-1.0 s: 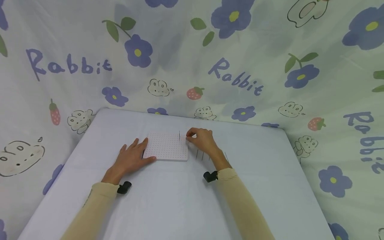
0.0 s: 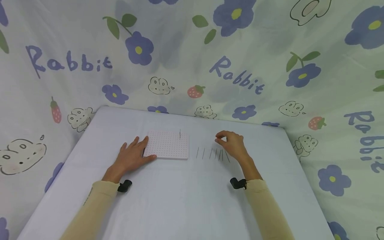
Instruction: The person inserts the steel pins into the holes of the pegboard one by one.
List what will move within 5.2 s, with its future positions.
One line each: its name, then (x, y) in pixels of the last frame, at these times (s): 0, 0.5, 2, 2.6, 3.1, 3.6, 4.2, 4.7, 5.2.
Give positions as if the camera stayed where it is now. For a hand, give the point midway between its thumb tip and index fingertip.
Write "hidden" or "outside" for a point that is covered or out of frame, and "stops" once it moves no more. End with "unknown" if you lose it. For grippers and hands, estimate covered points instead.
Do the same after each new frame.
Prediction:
thin steel pin: (228, 157) (228, 157) (227, 155) (227, 155) (226, 154) (226, 153) (226, 150) (225, 148) (221, 145)
right hand: (209, 139) (219, 148) (222, 155) (223, 155) (223, 156) (223, 156) (222, 152) (221, 150) (216, 146)

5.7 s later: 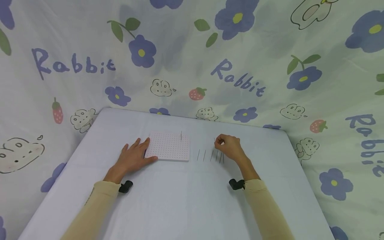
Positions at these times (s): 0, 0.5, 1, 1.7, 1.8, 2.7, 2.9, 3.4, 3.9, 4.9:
thin steel pin: (215, 145) (211, 143) (207, 142) (200, 142) (199, 142) (191, 140) (188, 140) (183, 140) stops
right hand: (210, 144) (206, 143) (201, 141) (194, 141) (193, 141) (184, 141) (182, 140) (176, 140) stops

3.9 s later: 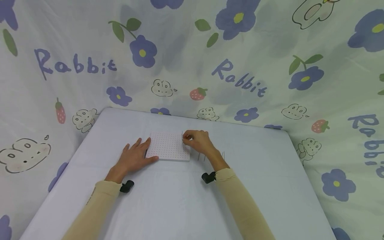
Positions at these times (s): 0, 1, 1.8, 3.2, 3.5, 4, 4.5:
right hand: (176, 140) (175, 140) (175, 140) (186, 136) (198, 132) (213, 133) (220, 137)

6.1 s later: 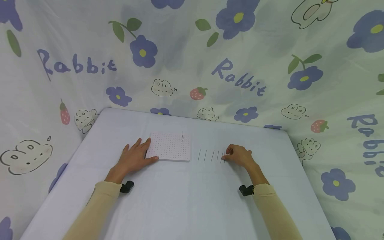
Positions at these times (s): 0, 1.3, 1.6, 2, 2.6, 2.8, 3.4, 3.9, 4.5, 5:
thin steel pin: (224, 158) (224, 155) (224, 154) (224, 154) (224, 154) (224, 154) (224, 154) (224, 154) (223, 149) (220, 145)
right hand: (219, 157) (220, 155) (220, 155) (220, 155) (219, 155) (219, 155) (220, 155) (220, 155) (220, 149) (216, 145)

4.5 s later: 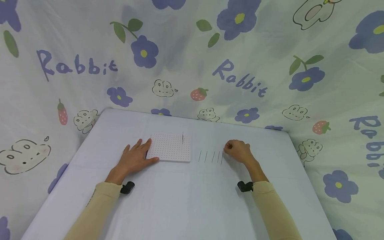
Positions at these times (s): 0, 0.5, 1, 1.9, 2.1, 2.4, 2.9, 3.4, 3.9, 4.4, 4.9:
thin steel pin: (224, 150) (221, 146) (216, 143) (201, 139) (197, 139) (194, 139) (189, 140) (185, 141) stops
right hand: (220, 150) (217, 146) (211, 142) (195, 138) (191, 138) (187, 138) (182, 139) (178, 141) stops

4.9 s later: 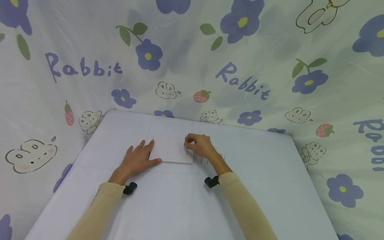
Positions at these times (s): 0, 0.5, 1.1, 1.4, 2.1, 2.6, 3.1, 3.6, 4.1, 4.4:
thin steel pin: (224, 162) (224, 162) (224, 162) (224, 162) (224, 162) (224, 161) (224, 159) (225, 157) stops
right hand: (179, 145) (179, 145) (188, 143) (201, 142) (218, 157) (219, 161) (220, 159) (220, 158) (220, 157) (221, 154)

